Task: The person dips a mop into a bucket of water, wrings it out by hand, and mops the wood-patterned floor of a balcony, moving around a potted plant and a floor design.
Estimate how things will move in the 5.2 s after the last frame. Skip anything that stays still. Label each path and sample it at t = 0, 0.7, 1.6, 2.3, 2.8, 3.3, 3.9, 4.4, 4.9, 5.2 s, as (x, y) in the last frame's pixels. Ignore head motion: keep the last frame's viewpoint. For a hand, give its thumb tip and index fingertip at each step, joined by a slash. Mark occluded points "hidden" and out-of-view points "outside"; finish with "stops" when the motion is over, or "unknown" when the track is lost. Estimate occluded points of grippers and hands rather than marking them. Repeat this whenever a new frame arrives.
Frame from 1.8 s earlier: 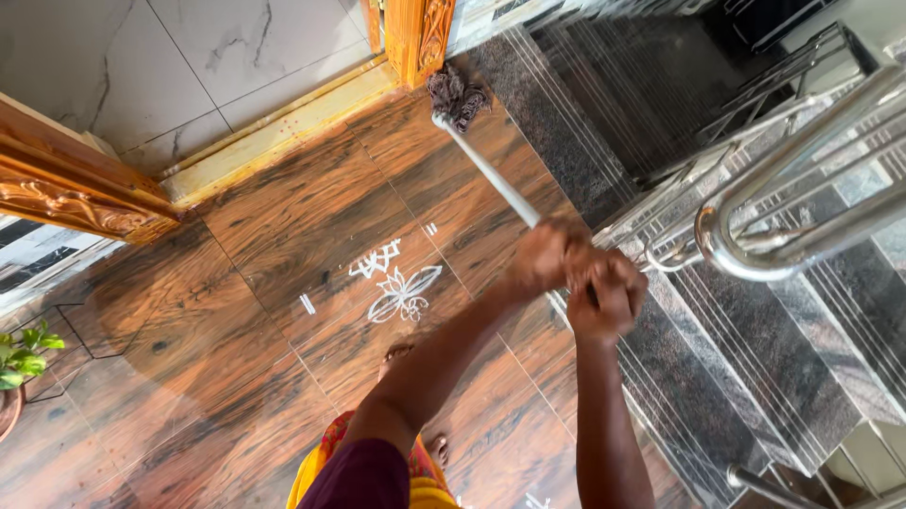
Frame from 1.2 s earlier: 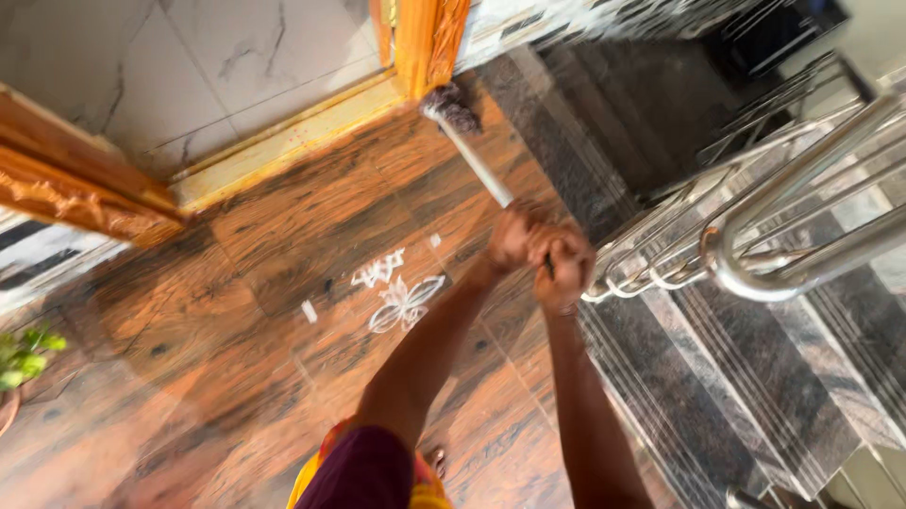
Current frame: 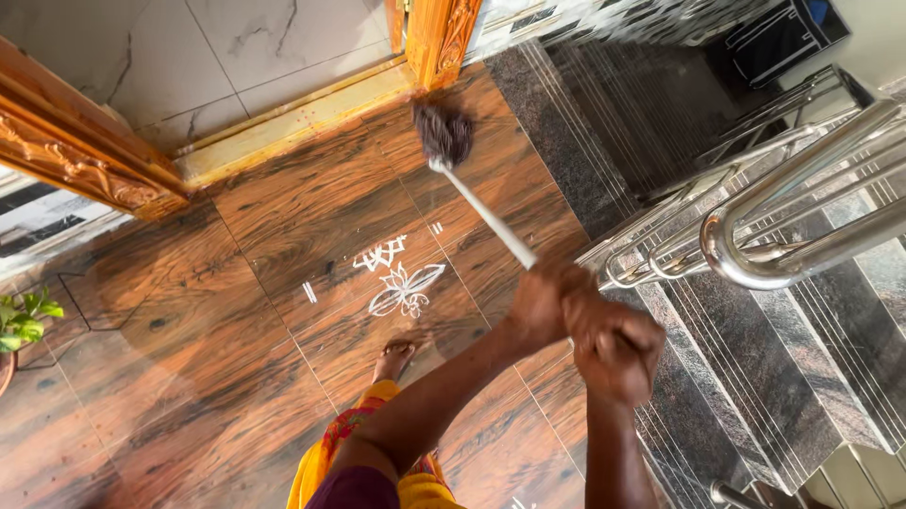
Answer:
string mop with grey handle: (490, 218) (453, 195) (437, 231) (423, 211) (518, 268) (558, 287) (518, 310) (527, 302) (546, 301) (502, 352)
left hand: (589, 293)/(582, 287) (530, 246)/(525, 247) (531, 285)/(525, 282) (473, 272)/(463, 267) (537, 351)/(527, 345) (535, 353)/(535, 347) (497, 382)/(495, 369) (547, 365)/(525, 359) (556, 362)/(535, 358) (526, 415)/(511, 406)
right hand: (589, 329)/(582, 331) (523, 290)/(527, 305) (530, 341)/(528, 352) (447, 322)/(452, 333) (534, 434)/(522, 444) (524, 375)/(509, 385) (459, 407)/(440, 416) (522, 433)/(493, 417) (523, 411)/(496, 414) outside

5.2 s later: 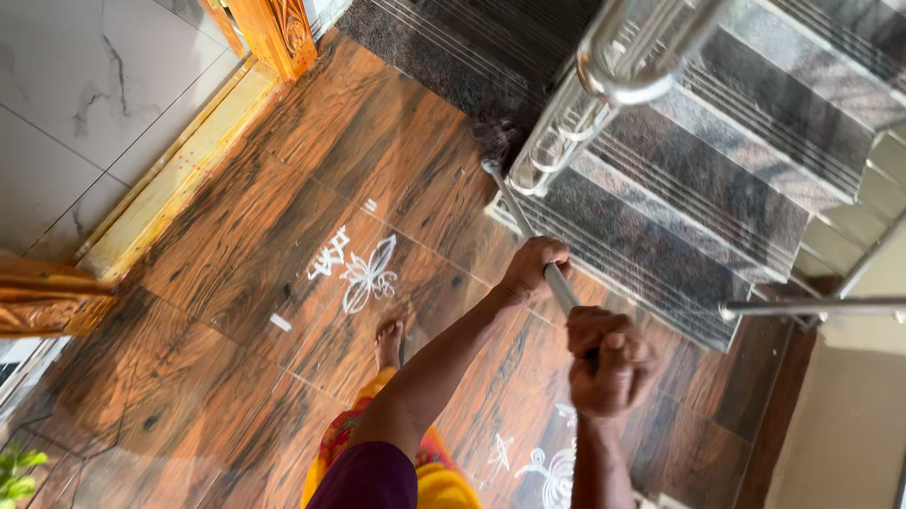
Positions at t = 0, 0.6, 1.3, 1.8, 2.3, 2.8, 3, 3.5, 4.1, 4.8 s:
string mop with grey handle: (521, 221) (510, 253) (466, 159) (501, 270) (487, 217) (450, 189) (451, 226) (513, 292) (443, 184) (562, 293)
left hand: (568, 266)/(552, 267) (573, 295)/(558, 296) (509, 206)/(501, 206) (573, 298)/(564, 307) (558, 252)/(547, 253) (520, 218)/(511, 226) (523, 251)/(516, 259) (619, 330)/(604, 332) (520, 220)/(510, 222) (629, 352)/(618, 351)
right hand: (622, 332)/(591, 346) (672, 419)/(643, 421) (535, 258)/(522, 272) (695, 425)/(656, 427) (690, 357)/(655, 351) (608, 295)/(578, 303) (638, 343)/(608, 348) (880, 488)/(789, 465) (633, 302)/(595, 307) outside

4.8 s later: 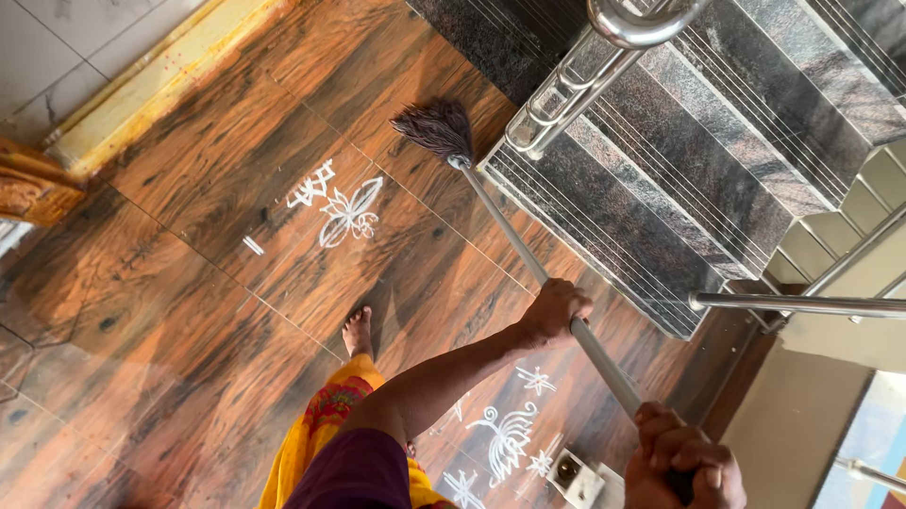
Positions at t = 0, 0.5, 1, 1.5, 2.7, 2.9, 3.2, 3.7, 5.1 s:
string mop with grey handle: (527, 254) (507, 188) (499, 138) (478, 256) (303, 166) (274, 243) (284, 326) (266, 268) (285, 206)
left hand: (579, 324)/(570, 320) (556, 263)/(557, 251) (543, 200)/(535, 195) (543, 305)/(531, 308) (400, 172)/(394, 161) (375, 228)/(366, 228) (402, 292)/(395, 298) (369, 255)/(357, 263) (383, 203)/(372, 205)
right hand: (715, 465)/(677, 458) (651, 365)/(621, 356) (598, 252)/(573, 259) (687, 445)/(640, 444) (468, 224)/(448, 230) (429, 313)/(412, 321) (479, 419)/(458, 426) (399, 377)/(389, 380) (419, 291)/(424, 300)

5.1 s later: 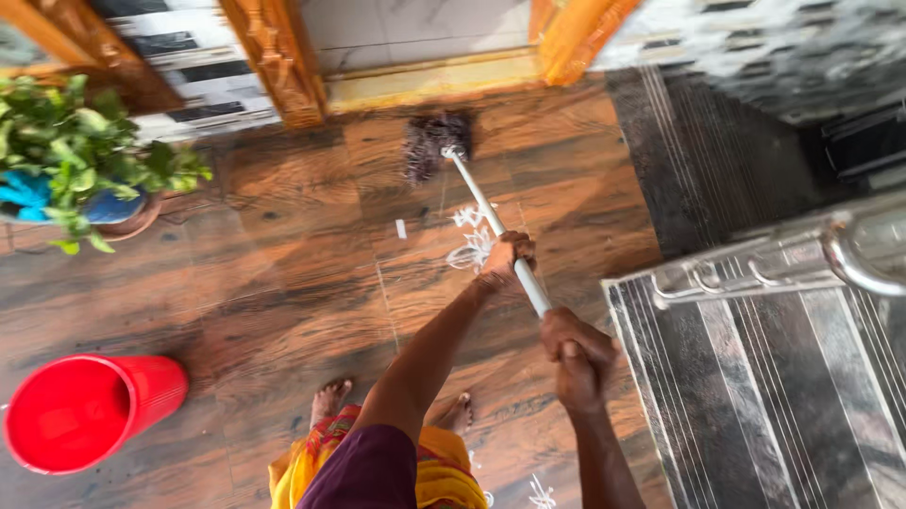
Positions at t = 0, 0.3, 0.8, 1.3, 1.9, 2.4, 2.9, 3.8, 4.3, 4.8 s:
string mop with grey handle: (490, 215) (551, 247) (604, 255) (625, 212) (625, 182) (573, 209) (507, 253) (609, 392) (484, 386) (408, 451)
left hand: (533, 263)/(526, 259) (590, 304)/(579, 299) (589, 337)/(603, 330) (615, 282)/(618, 273) (653, 251)/(652, 242) (609, 270)/(616, 270) (562, 314)/(550, 310) (680, 466)/(677, 457) (569, 430)/(565, 407) (489, 491)/(488, 475)
right hand: (574, 344)/(558, 354) (688, 412)/(654, 417) (646, 435)/(624, 431) (638, 377)/(624, 370) (785, 383)/(735, 334) (766, 388)/(718, 378) (728, 422)/(696, 428) outside outside outside

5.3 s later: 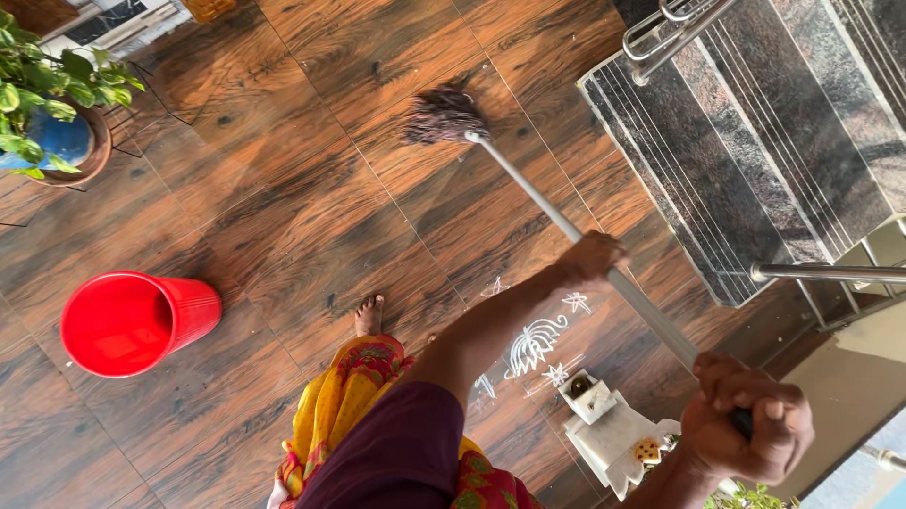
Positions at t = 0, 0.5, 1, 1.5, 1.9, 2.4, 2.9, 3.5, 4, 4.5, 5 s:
string mop with grey handle: (561, 222) (586, 226) (553, 186) (528, 184) (518, 171) (529, 209) (462, 170) (397, 215) (382, 202) (457, 246) (478, 199)
left hand: (612, 280)/(611, 270) (643, 305)/(635, 297) (617, 270)/(620, 242) (626, 248)/(623, 232) (609, 248)/(583, 230) (620, 269)/(626, 253) (526, 231)/(525, 220) (503, 251)/(495, 247) (457, 238)/(446, 242) (518, 291)/(515, 293) (539, 271)/(523, 261)
right hand: (770, 406)/(734, 402) (732, 406)/(699, 367) (664, 282)/(640, 285) (658, 282)/(612, 276) (604, 256)/(586, 255) (768, 363)/(704, 350) (577, 316)/(555, 306) (578, 401)/(513, 362) (475, 350)/(452, 329) (515, 435)/(499, 403) (530, 363)/(509, 339)

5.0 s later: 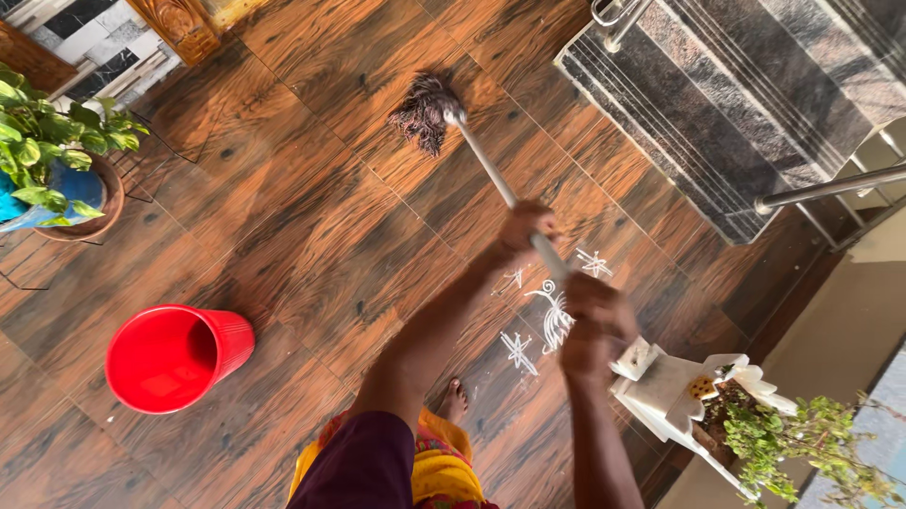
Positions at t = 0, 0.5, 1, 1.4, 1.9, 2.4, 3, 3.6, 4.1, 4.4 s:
string mop with grey handle: (501, 185) (529, 224) (518, 149) (592, 147) (714, 288) (732, 373) (644, 208) (540, 146) (687, 269) (845, 436)
left hand: (570, 239)/(552, 235) (593, 285)/(584, 269) (547, 212)/(532, 195) (660, 231)/(627, 218) (747, 413)/(735, 383) outside/(766, 487) (678, 295)/(675, 281) (582, 220)/(570, 210) (694, 357)/(709, 348) outside
right hand: (609, 316)/(577, 303) (599, 356)/(598, 361) (503, 227)/(509, 228) (683, 248)/(671, 250) outside unknown

